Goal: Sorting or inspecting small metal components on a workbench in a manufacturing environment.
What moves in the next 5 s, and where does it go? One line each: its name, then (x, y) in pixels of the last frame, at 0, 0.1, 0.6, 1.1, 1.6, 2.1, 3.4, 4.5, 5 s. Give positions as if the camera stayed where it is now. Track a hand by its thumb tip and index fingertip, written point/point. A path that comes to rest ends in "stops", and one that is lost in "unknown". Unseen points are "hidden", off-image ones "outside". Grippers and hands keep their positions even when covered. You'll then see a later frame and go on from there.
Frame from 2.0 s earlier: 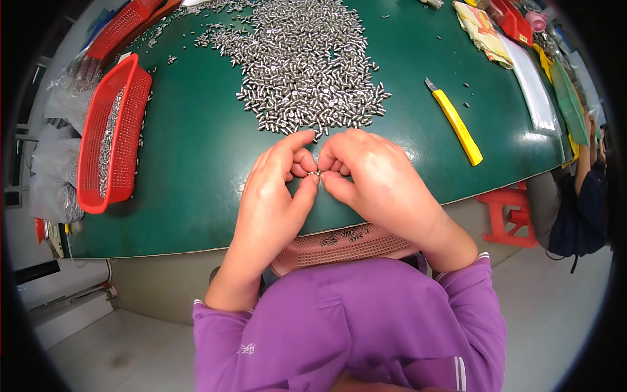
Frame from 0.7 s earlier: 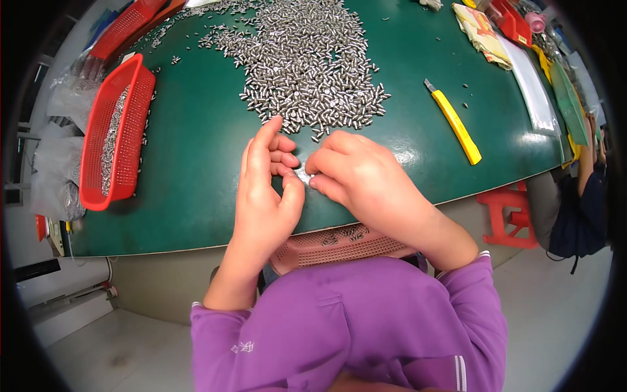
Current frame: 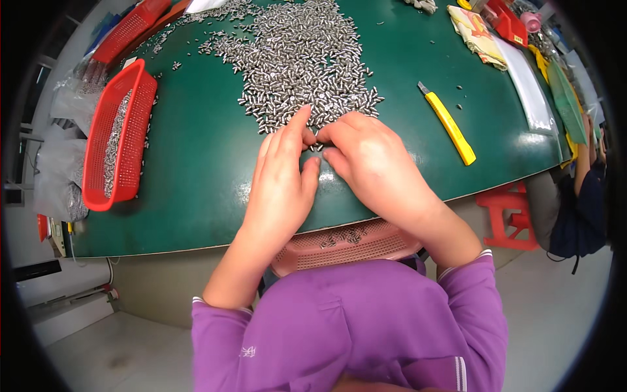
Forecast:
bunch of small metal pins: (316, 147) (317, 158) (318, 164) (318, 165) (317, 165) stops
left hand: (311, 162)/(303, 108) (310, 168)/(306, 116) (306, 172)/(306, 122) (302, 165)/(298, 105) (304, 171)/(295, 117) (308, 175)/(301, 123) (304, 170)/(295, 122) (308, 176)/(304, 122) (308, 173)/(300, 124)
right hand: (332, 155)/(328, 139) (333, 161)/(334, 152) (333, 167)/(330, 156) (336, 161)/(329, 152) (331, 163)/(317, 141) (329, 171)/(317, 144) (330, 169)/(316, 139) (323, 171)/(313, 139) (326, 168)/(314, 137)

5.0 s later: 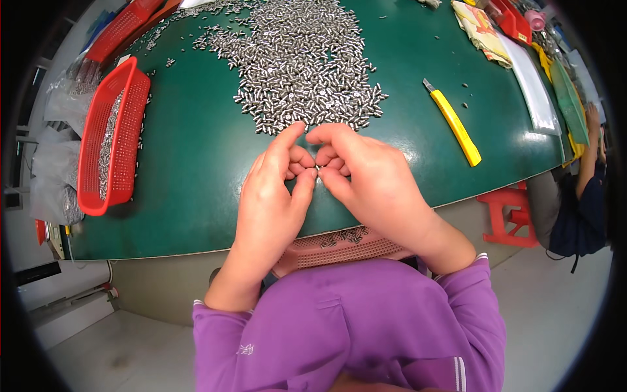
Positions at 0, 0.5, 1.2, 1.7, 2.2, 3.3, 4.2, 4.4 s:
right hand: (328, 168)/(316, 135) (326, 172)/(313, 139) (329, 176)/(309, 129) (334, 172)/(313, 129) (333, 178)/(314, 142) (326, 173)/(308, 140) (357, 232)/(349, 220) (352, 160)/(345, 131)

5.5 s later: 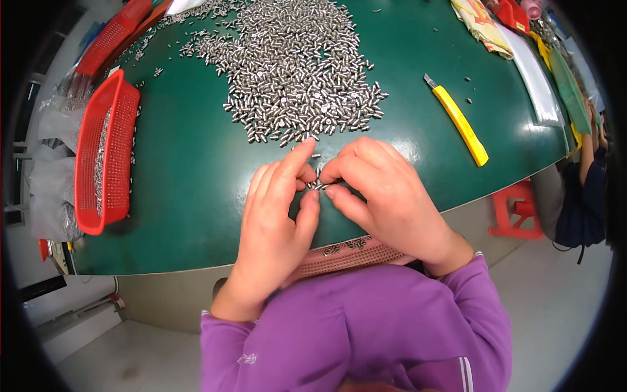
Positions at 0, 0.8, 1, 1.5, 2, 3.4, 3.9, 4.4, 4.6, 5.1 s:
left hand: (308, 194)/(311, 140) (304, 199)/(308, 140) (304, 199)/(306, 142) (298, 198)/(302, 140) (291, 198)/(299, 135) (309, 203)/(308, 147) (301, 205)/(306, 143) stops
right hand: (337, 190)/(336, 177) (341, 189)/(341, 177) (340, 193)/(337, 181) (337, 195)/(337, 182) (335, 199)/(345, 185) (345, 193)/(341, 179) (345, 191)/(333, 180) (347, 180)/(331, 165) (348, 177)/(332, 163) (337, 173)/(333, 164)

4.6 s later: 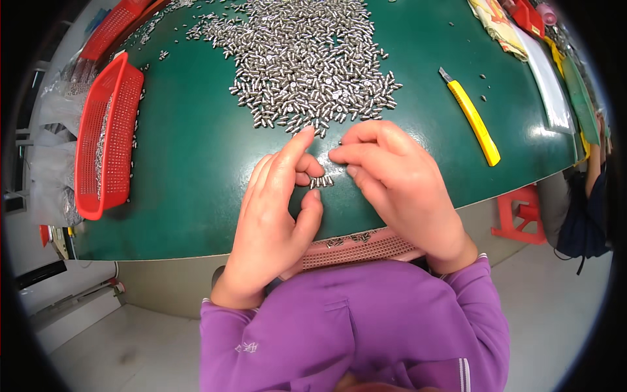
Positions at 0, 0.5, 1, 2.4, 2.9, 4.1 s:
right hand: (356, 167)/(341, 152) (345, 163)/(342, 153) (346, 184)/(351, 174) (342, 189)/(338, 180) (341, 188)/(334, 173) (336, 184)/(319, 151)

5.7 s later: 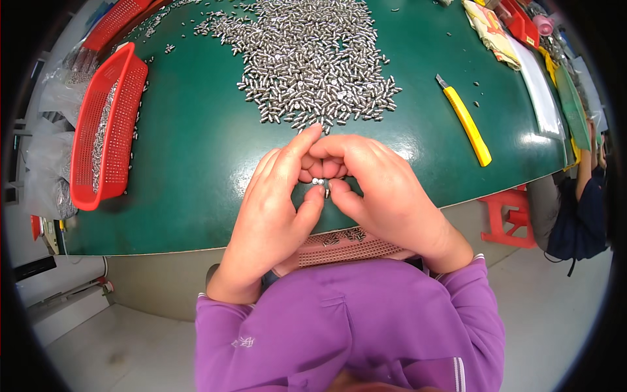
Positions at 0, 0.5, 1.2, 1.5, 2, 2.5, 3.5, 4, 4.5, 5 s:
bunch of small metal pins: (320, 181) (322, 181) (319, 180) (320, 179) (321, 180) (323, 179) (317, 211) hidden hidden hidden
left hand: (312, 187)/(320, 125) (313, 187)/(318, 124) (314, 184)/(312, 117) (314, 186)/(314, 120) (312, 187)/(312, 117) (309, 187)/(297, 109) (310, 222)/(327, 193) (297, 151)/(288, 106) (312, 170)/(315, 121) (314, 173)/(306, 113)
right hand: (335, 179)/(314, 152) (332, 178)/(316, 149) (327, 181)/(317, 148) (332, 180)/(319, 147) (343, 183)/(315, 145) (341, 186)/(308, 133) (371, 229)/(359, 216) (359, 150)/(350, 121) (342, 165)/(328, 147) (338, 166)/(319, 140)

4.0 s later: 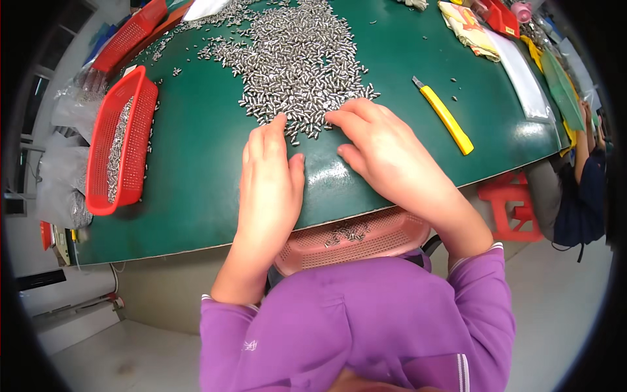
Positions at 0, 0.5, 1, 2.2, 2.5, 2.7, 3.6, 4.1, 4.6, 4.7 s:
bunch of small metal pins: hidden (315, 163) (314, 164) (312, 175) (313, 177) (312, 175) (316, 178) (316, 184) (315, 183) hidden
left hand: (293, 157)/(282, 118) (306, 173)/(305, 129) (309, 175)/(297, 123) (303, 184)/(292, 124) (308, 188)/(296, 128) (307, 187)/(296, 125) (307, 184)/(299, 131) (310, 193)/(306, 135) (280, 185)/(267, 124) (280, 184)/(267, 124)
right hand: (346, 151)/(335, 126) (332, 165)/(317, 150) (328, 167)/(308, 144) (332, 173)/(309, 152) (329, 174)/(309, 153) (328, 174)/(309, 149) (325, 177)/(311, 146) (326, 184)/(312, 155) (322, 193)/(314, 176) (325, 199)/(322, 188)

